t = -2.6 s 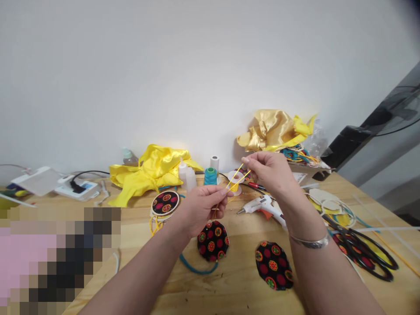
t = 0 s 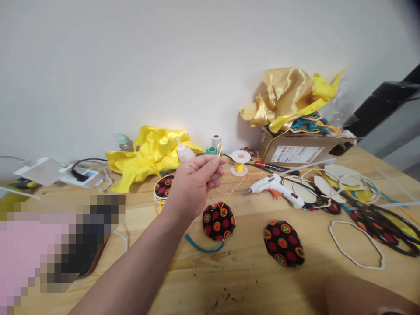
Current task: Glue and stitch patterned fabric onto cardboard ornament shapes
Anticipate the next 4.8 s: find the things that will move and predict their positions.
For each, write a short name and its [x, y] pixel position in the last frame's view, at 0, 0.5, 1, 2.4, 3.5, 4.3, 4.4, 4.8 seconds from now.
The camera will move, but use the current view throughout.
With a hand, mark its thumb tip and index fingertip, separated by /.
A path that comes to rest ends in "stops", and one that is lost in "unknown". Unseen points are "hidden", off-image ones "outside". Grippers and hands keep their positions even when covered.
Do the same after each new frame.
yellow cord: [219, 166] [224, 165] [212, 173] [229, 193] [213, 193] [225, 201] [225, 203] [234, 196]
left hand: [222, 159]/[228, 163] [226, 162]/[232, 164] [216, 171]/[220, 179] [214, 184]/[217, 197] [219, 186]/[221, 189] [233, 196]/[237, 205] [229, 193]/[236, 203] [232, 201]/[235, 210]

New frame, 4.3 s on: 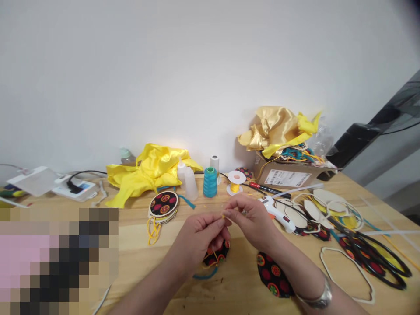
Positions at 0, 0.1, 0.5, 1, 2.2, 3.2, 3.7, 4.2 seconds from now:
yellow cord: [221, 223] [221, 225] [230, 218] [229, 216] [218, 196] [207, 213] stops
left hand: [228, 218]/[232, 228] [225, 215]/[232, 225] [228, 223]/[230, 233] [227, 228]/[232, 237] [209, 207]/[212, 217] [179, 193]/[175, 174] [211, 203]/[216, 212] [212, 207]/[212, 211]
right hand: [225, 210]/[226, 217] [229, 203]/[231, 210] [241, 188]/[243, 195] [246, 185]/[246, 193] [233, 167]/[234, 175] [208, 197]/[210, 204] [210, 197]/[212, 205] [226, 182]/[219, 178]

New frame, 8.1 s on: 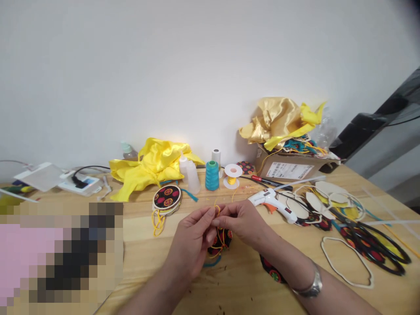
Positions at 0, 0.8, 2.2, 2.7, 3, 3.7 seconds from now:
yellow cord: [217, 220] [219, 220] [223, 222] [230, 200] [233, 197] [224, 201]
left hand: [218, 207]/[223, 210] [220, 213]/[223, 222] [222, 215]/[223, 231] [220, 215]/[223, 221] [217, 214]/[221, 216] [210, 212]/[212, 194]
right hand: [213, 221]/[216, 230] [218, 220]/[214, 215] [222, 211]/[225, 214] [244, 182]/[246, 190] [251, 176]/[252, 182] [236, 192]/[237, 198]

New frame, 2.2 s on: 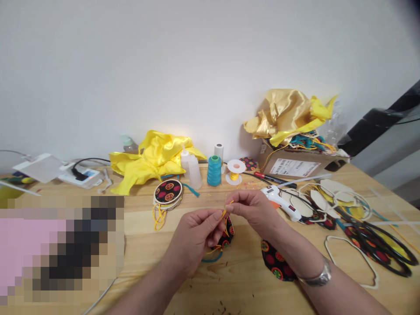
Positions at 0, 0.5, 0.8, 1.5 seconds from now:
yellow cord: [225, 219] [233, 196] [236, 193] [227, 197]
left hand: [225, 211]/[226, 227] [222, 211]/[225, 217] [219, 210]/[223, 212] [212, 208]/[215, 189]
right hand: [225, 207]/[228, 210] [249, 178]/[250, 186] [256, 172]/[256, 178] [239, 188]/[240, 194]

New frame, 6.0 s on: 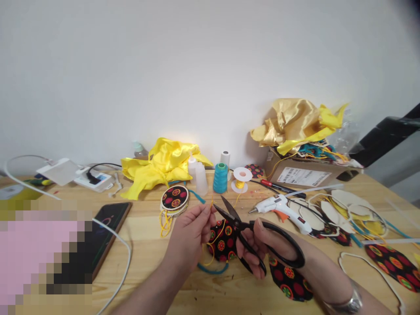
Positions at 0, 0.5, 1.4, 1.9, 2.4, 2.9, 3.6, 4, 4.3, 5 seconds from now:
yellow cord: [215, 227] [214, 229] [218, 229] [225, 222] [229, 225] [229, 225] [231, 224] [226, 223] [225, 224] [231, 220]
black scissors: [251, 232] [253, 240] [278, 272] stops
left hand: [214, 206]/[216, 212] [213, 206]/[216, 211] [218, 209]/[221, 214] [228, 217]/[229, 231] [233, 222]/[233, 239] [232, 221]/[233, 235] [234, 223]/[236, 233] [226, 217]/[227, 226] [224, 214]/[225, 223] [232, 228]/[238, 236]
right hand: [254, 223]/[238, 262] [249, 247]/[251, 266] [290, 243]/[281, 245] [232, 214]/[230, 210] [235, 217]/[233, 224] [235, 213]/[232, 221] [237, 212]/[237, 222] [233, 215]/[229, 222] [232, 220]/[228, 225] [232, 220]/[232, 226]

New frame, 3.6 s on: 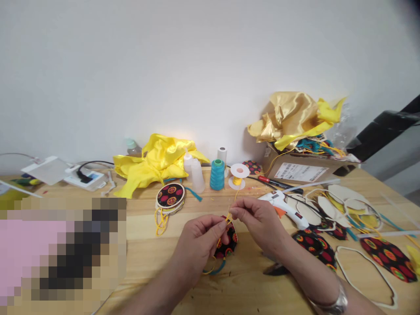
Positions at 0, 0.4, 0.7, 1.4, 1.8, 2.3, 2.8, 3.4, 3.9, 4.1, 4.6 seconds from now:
left hand: [231, 221]/[233, 230] [222, 214]/[223, 223] [220, 212]/[221, 220] [229, 225]/[235, 233] [229, 224]/[233, 234] [229, 222]/[231, 229] [224, 221]/[229, 226] [223, 220]/[227, 225] [223, 218]/[222, 221] stops
right hand: [233, 209]/[234, 220] [229, 212]/[226, 219] [228, 218]/[224, 222] [229, 218]/[228, 223] [229, 219]/[229, 223] [229, 213]/[230, 223] [229, 220]/[226, 220] [229, 221]/[225, 222] stops

